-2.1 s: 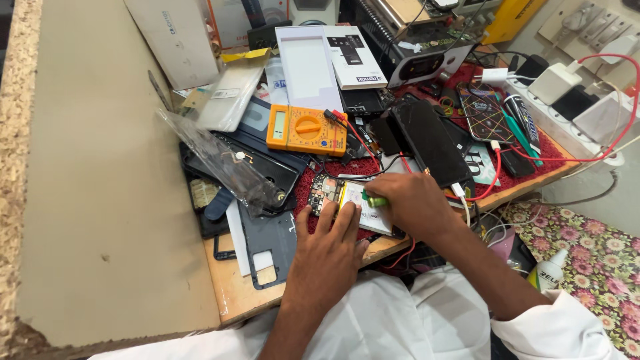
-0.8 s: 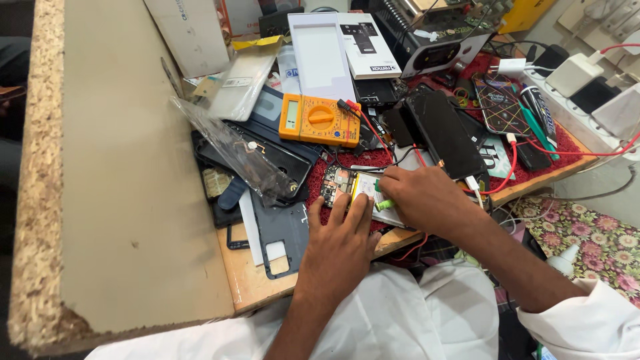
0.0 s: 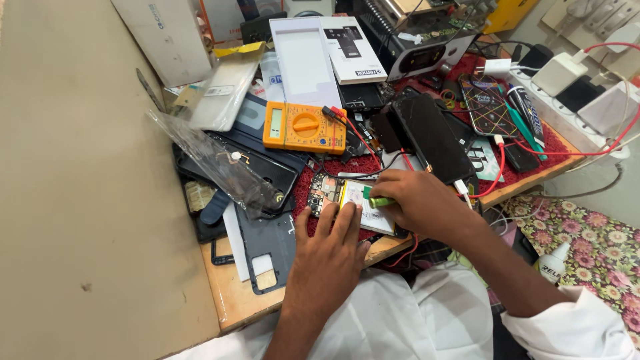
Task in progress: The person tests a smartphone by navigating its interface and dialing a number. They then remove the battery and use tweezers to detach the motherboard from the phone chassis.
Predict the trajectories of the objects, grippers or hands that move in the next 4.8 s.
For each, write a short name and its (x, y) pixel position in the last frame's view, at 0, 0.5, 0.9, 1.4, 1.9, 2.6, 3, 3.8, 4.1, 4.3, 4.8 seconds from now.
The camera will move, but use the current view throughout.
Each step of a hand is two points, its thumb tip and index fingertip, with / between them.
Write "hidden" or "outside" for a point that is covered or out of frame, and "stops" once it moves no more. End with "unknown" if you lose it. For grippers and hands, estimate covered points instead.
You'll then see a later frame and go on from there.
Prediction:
opened smartphone chassis: (352, 205) (351, 205) (353, 206) (349, 210) (351, 209) (352, 206) (355, 201) (351, 206) (341, 200) (327, 202) (299, 235)
white phone battery with green tab: (366, 208) (366, 208) (366, 208) (366, 208) (366, 208) (366, 208) (364, 205) (360, 212) (353, 209) (336, 211) (306, 244)
green screwdriver: (381, 202) (372, 208) (392, 195) (365, 209) (381, 193) (372, 201) (378, 210) (372, 201) (367, 197) (351, 198) (361, 189)
left hand: (369, 246)/(353, 207) (370, 246)/(354, 209) (370, 246)/(353, 208) (366, 250)/(351, 214) (367, 251)/(351, 213) (363, 243)/(351, 215) (344, 226)/(329, 200) (235, 260)/(242, 193) (303, 228)/(297, 204) (303, 211)/(314, 182) (258, 236)/(290, 201)
right hand: (382, 210)/(374, 197) (381, 213)/(382, 198) (385, 205)/(380, 192) (376, 210)/(377, 201) (377, 197)/(378, 184) (373, 206)/(363, 186) (378, 239)/(369, 178) (369, 246)/(368, 180) (358, 241)/(361, 176) (339, 241)/(349, 175) (365, 198)/(366, 192)

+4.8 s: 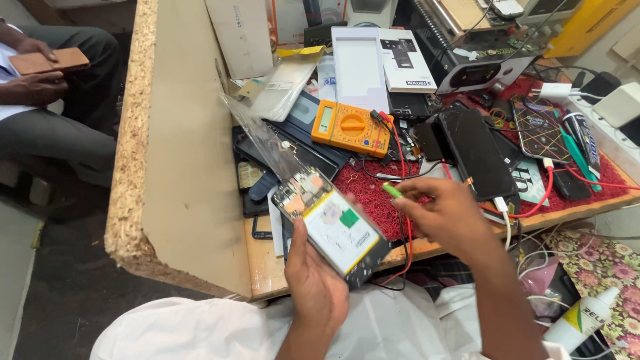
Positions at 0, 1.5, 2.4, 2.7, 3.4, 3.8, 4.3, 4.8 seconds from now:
opened smartphone chassis: (331, 227) (358, 271) (361, 271) (368, 273) (370, 276) (374, 274) (377, 275) (376, 262)
white phone battery with green tab: (340, 232) (363, 283) (369, 279) (376, 284) (378, 287) (381, 284) (385, 286) (386, 273)
green screwdriver: (396, 194) (374, 197) stops
left hand: (294, 220)/(327, 194) (322, 266)/(363, 241) (331, 260)/(373, 249) (339, 266)/(378, 252) (372, 271)/(376, 246) (376, 267)/(378, 245) (378, 270)/(380, 245) (342, 238)/(381, 220)
right hand: (399, 204)/(400, 199) (386, 280)/(391, 265) (391, 276)/(395, 265) (392, 290)/(394, 273) (410, 276)/(411, 274) (419, 270)/(414, 267) (419, 280)/(418, 269) (410, 260)/(417, 250)

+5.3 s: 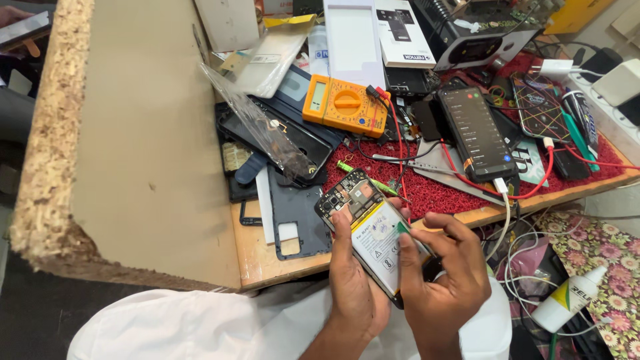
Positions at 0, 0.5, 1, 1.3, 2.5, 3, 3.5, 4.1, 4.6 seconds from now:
opened smartphone chassis: (371, 237) (372, 236) (369, 234) (370, 237) (363, 249) (363, 250) (369, 255) (373, 258) (375, 261)
white phone battery with green tab: (383, 247) (382, 246) (381, 244) (384, 245) (411, 167) stops
left hand: (331, 216)/(371, 193) (334, 216)/(371, 194) (333, 215)/(369, 193) (329, 209)/(372, 195) (357, 226)/(373, 211) (363, 230)/(381, 216) (359, 236)/(368, 215) (365, 239)/(373, 222) (371, 244)/(377, 226)
right hand: (402, 236)/(416, 228) (395, 235)/(407, 226) (403, 229)/(407, 229) (414, 231)/(417, 231) (422, 169)/(434, 158) (498, 179)/(511, 138) (391, 239)/(376, 214) (403, 244)/(385, 229) (408, 244)/(392, 231)

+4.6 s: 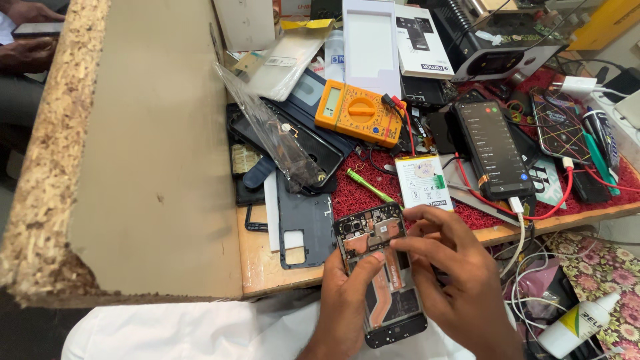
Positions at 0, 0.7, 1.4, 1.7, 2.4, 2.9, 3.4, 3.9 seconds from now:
white phone battery with green tab: (424, 185) (424, 185) (423, 188) (400, 205) stops
metal tweezers: (390, 168) (390, 168) (390, 168) (390, 168) (407, 172) (387, 167) (386, 128) (400, 136)
left hand: (378, 256)/(384, 238) (389, 256)/(397, 239) (380, 254)/(388, 243) (380, 256)/(387, 242) (379, 244)/(390, 233) (379, 240)/(391, 232) (382, 236)/(397, 234) (369, 241)/(379, 232)
right hand: (416, 259)/(400, 245) (440, 220)/(435, 201) (424, 200)/(424, 186) (452, 211)/(451, 193) (431, 184)/(430, 164) (397, 174)/(395, 170) (388, 111)/(385, 105) (392, 140)/(389, 138)

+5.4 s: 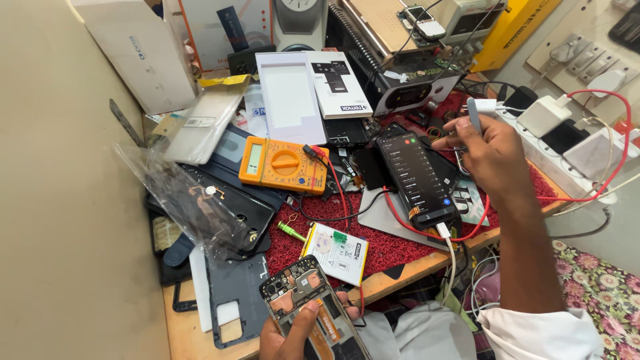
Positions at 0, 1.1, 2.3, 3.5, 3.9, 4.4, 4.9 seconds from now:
opened smartphone chassis: (315, 320) (331, 319) (331, 334) (333, 336) (337, 339) (334, 342) (340, 346)
metal tweezers: (473, 118) (421, 217) (423, 259) (416, 259) (423, 256) (425, 263) (414, 243)
left hand: (311, 302)/(315, 276) (327, 293)/(333, 278) (333, 305)/(341, 283) (341, 315)/(347, 289) (347, 317)/(350, 291) (347, 321)/(351, 293) (350, 323)/(359, 298)
right hand: (462, 121)/(449, 129) (409, 225)/(395, 233) (411, 254)/(418, 246) (406, 258)/(414, 251) (407, 250)/(415, 246) (416, 259)/(424, 252) (411, 231)/(414, 226)

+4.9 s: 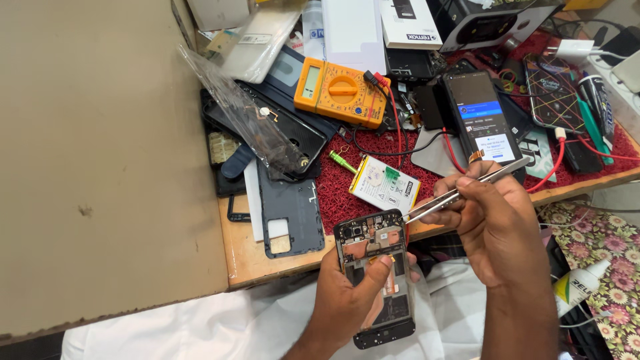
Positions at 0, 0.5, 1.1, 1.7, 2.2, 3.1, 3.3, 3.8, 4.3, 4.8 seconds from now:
metal tweezers: (468, 189) (466, 188) (492, 197) (476, 193) (470, 190) (487, 203) (476, 201) (459, 204) (493, 200) (472, 198)
right hand: (465, 178)/(469, 174) (466, 176)/(468, 176) (479, 189)/(492, 181) (470, 182)/(478, 176) (466, 178)/(472, 173) (477, 194)/(486, 185) (472, 190)/(480, 181) (462, 190)/(460, 187) (486, 192)/(491, 184) (474, 187)/(472, 178)

